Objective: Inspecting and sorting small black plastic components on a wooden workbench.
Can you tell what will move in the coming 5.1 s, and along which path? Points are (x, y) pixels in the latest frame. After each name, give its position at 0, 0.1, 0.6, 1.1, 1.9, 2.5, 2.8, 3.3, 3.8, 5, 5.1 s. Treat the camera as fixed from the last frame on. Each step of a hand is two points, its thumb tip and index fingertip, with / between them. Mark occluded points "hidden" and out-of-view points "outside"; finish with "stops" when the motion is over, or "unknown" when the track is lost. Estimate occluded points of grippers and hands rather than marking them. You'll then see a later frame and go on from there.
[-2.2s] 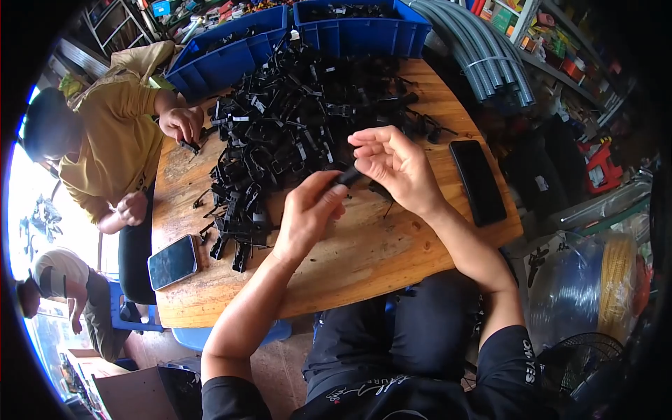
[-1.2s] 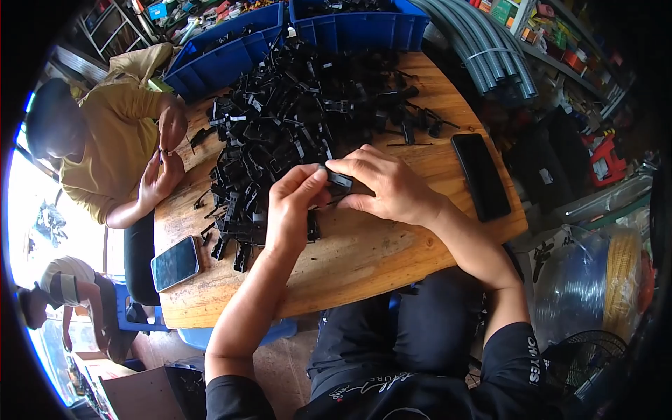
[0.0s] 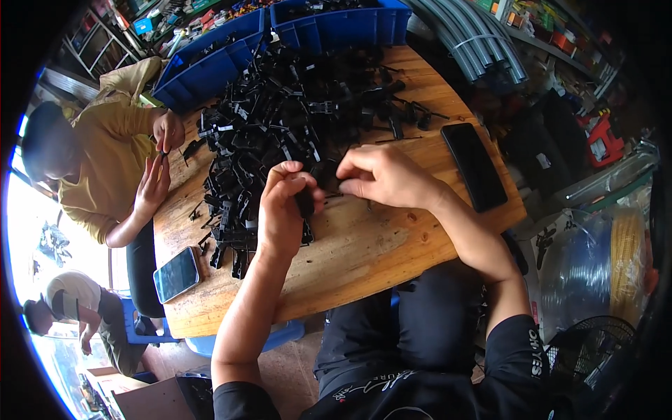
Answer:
black plastic component: hidden (348, 186) (338, 170) (332, 181) (310, 174) (319, 177) (322, 170) (279, 182) hidden hidden hidden
black plastic component: hidden hidden hidden hidden hidden hidden hidden (341, 171) (327, 170) (329, 183) (331, 182)
left hand: (299, 179)/(302, 167) (319, 184)/(323, 169) (327, 181)/(328, 175) (332, 192)/(327, 174) (298, 168)/(305, 171) (324, 181)/(324, 181) (315, 173)/(316, 173) (256, 162)/(274, 147) (313, 173)/(314, 170) (334, 193)/(324, 182) (335, 194)/(324, 183)
right hand: (351, 191)/(352, 179) (343, 179)/(343, 176) (348, 153)/(345, 143) (341, 174)/(343, 174) (328, 197)/(319, 159) (332, 183)/(326, 166) (331, 179)/(321, 156) (343, 176)/(338, 163) (338, 173)/(337, 157) (338, 176)/(337, 176) (339, 176)/(338, 176)

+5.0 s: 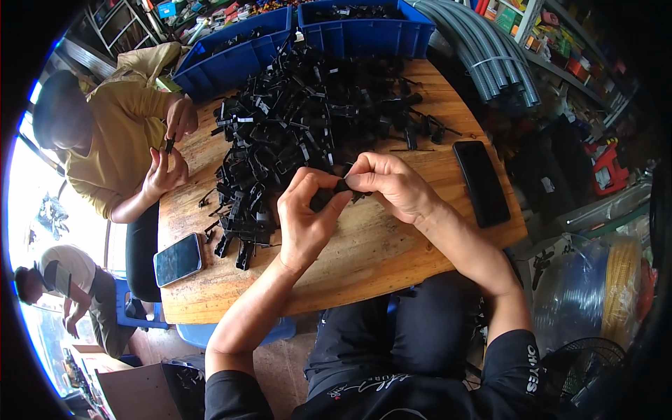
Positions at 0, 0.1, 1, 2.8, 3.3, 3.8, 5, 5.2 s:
black plastic component: hidden hidden hidden (340, 184) (344, 184) (336, 182) (391, 139) hidden
left hand: (346, 196)/(338, 185) (346, 197)/(338, 186) (345, 184)/(341, 184) (345, 194)/(337, 182) (324, 171)/(326, 175) (338, 181)/(337, 184) (340, 186)/(330, 157) (337, 180)/(335, 158)
right hand: (352, 180)/(351, 180) (353, 180)/(351, 180) (349, 188)/(341, 169) (351, 177)/(349, 175) (348, 210)/(338, 169) (346, 192)/(340, 173) (405, 104)/(377, 114) outside

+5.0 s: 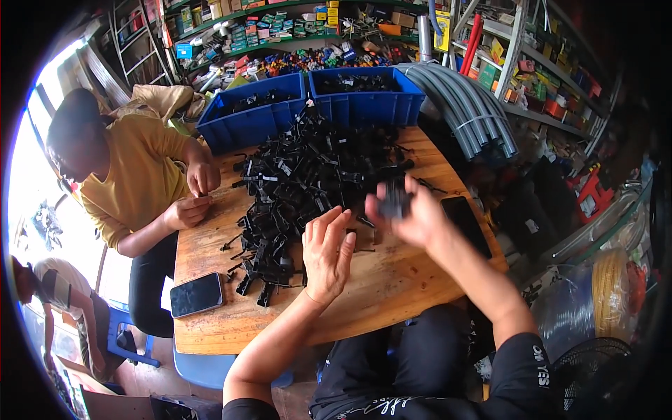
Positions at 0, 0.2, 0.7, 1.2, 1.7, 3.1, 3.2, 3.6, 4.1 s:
black plastic component: hidden hidden (374, 219) (372, 212) (354, 228) (352, 224) (352, 222) (341, 219) (361, 233)
left hand: (355, 237)/(347, 214) (351, 233)/(350, 215) (336, 224)/(336, 214) (349, 231)/(347, 227) (349, 233)/(351, 227) (348, 232)/(345, 225) (342, 225)/(342, 221) (325, 216)/(332, 217) (344, 225)/(349, 230)
right hand: (403, 171)/(381, 180) (398, 53)/(380, 67) (374, 222)/(371, 208) (382, 220)/(375, 208) (367, 214)/(367, 199) (360, 217)/(363, 218) (367, 215)/(362, 215) (370, 231)/(354, 206) (368, 245)/(355, 217)

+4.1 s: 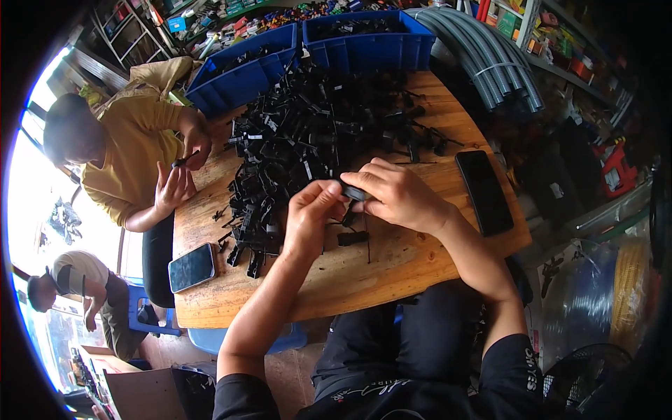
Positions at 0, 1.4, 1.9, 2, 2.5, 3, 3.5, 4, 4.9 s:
black plastic component: hidden (356, 190) (340, 190) (337, 187) (309, 189) hidden hidden hidden hidden
black plastic component: (353, 238) (353, 238) (353, 238) (353, 238) (354, 237) (346, 189) (341, 192) (346, 189) hidden
black plastic component: (349, 216) (349, 216) (349, 216) (349, 216) (349, 216) (349, 216) (349, 216) (354, 204) (363, 183)
left hand: (333, 184)/(340, 189) (345, 197)/(338, 188) (342, 196)/(339, 180) (340, 194)/(337, 178) (309, 186)/(301, 180) (340, 193)/(335, 187) (347, 201)/(340, 189) (331, 185)/(336, 189) (330, 190)/(330, 178)
right hand: (363, 207)/(343, 174) (348, 198)/(347, 182) (347, 183)/(346, 187) (344, 180)/(345, 185) (363, 238)/(362, 222) (364, 173)/(358, 169) (352, 185)/(352, 188) (355, 209)/(340, 178) (360, 180)/(359, 167)

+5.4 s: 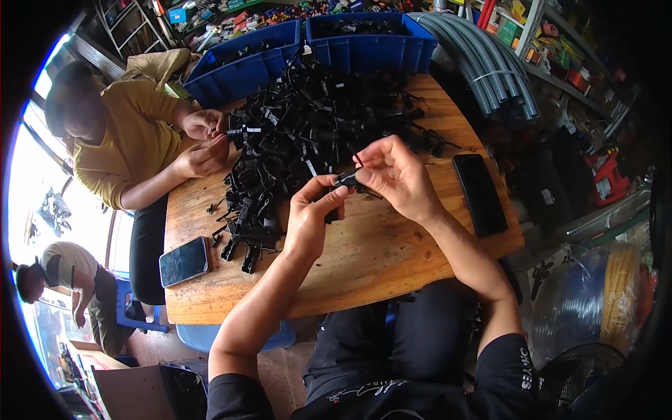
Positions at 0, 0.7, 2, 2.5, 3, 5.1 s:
left hand: (342, 188)/(344, 182) (349, 200)/(339, 190) (355, 183)/(350, 175) (377, 201)/(361, 172) (357, 196)/(329, 149) unknown
right hand: (359, 174)/(365, 161) (355, 185)/(355, 188) (368, 187)/(356, 172) (369, 198)/(355, 182) (368, 168)/(351, 182) unknown

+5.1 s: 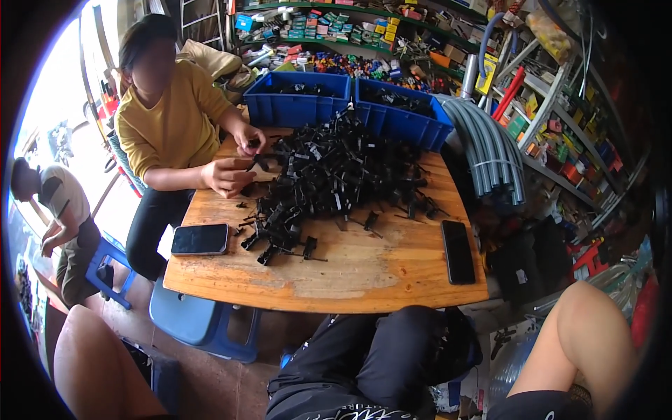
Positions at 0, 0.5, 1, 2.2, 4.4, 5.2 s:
black plastic component: (371, 220) (371, 220) hidden (377, 224) (359, 230) (349, 223)

